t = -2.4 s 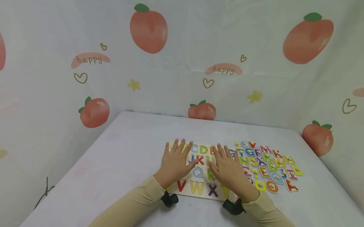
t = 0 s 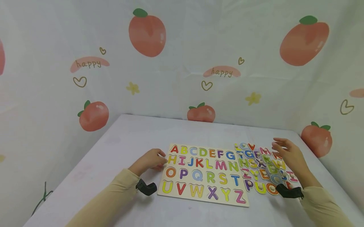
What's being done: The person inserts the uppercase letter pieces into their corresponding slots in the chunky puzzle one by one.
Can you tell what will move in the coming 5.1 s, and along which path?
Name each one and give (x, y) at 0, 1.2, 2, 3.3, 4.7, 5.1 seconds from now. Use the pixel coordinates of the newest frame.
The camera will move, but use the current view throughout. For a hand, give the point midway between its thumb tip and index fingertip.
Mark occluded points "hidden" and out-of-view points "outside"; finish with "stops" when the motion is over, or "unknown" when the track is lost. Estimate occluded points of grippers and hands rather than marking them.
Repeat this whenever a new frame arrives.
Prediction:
red letter A puzzle piece: (290, 185) (290, 185) hidden (290, 187) hidden (233, 147)
right hand: (273, 142) (287, 180) unknown

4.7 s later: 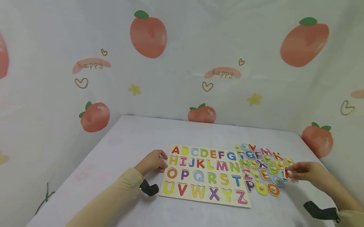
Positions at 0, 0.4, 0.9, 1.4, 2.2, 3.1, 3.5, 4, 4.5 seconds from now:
red letter A puzzle piece: hidden (234, 147) (191, 145) (176, 149) stops

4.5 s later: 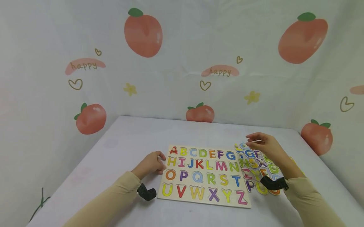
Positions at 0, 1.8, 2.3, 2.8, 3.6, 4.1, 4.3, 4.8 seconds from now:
yellow letter B puzzle piece: (300, 173) (300, 173) (298, 171) (269, 157) (223, 136) (190, 146) (186, 148) (183, 151)

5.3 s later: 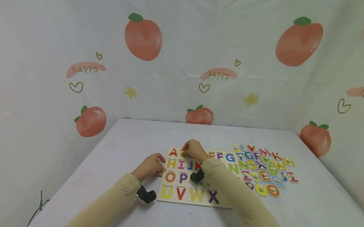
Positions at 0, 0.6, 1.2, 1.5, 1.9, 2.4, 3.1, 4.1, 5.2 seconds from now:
light blue letter C puzzle piece: (243, 148) (243, 148) (243, 148) (243, 148) (243, 148) (242, 148) (241, 145) (203, 145) (192, 154)
right hand: (180, 154) (188, 146) (233, 136) (242, 139) (244, 144) (242, 148) (242, 144) (201, 146) (191, 155)

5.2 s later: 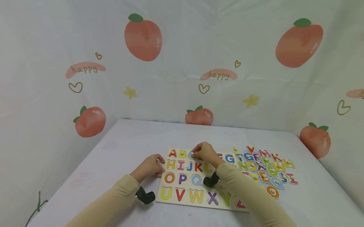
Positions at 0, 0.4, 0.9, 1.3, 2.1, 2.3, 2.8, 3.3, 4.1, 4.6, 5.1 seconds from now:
green letter D puzzle piece: (272, 172) (272, 172) (272, 172) (272, 172) (272, 172) (272, 172) (272, 171) (272, 169) (235, 144) (208, 147) (201, 155)
right hand: (190, 155) (190, 156) (196, 148) (223, 139) (269, 159) (271, 165) (271, 171) (272, 171) (235, 145) (207, 149) (200, 155)

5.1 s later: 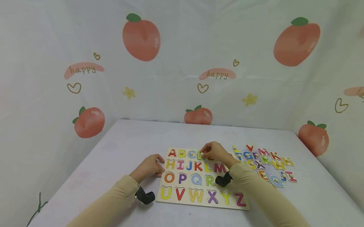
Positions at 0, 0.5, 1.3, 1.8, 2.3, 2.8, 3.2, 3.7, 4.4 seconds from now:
right hand: (200, 155) (199, 156) (199, 156) (211, 148) (235, 147) (252, 154) (260, 161) (260, 174) (261, 176)

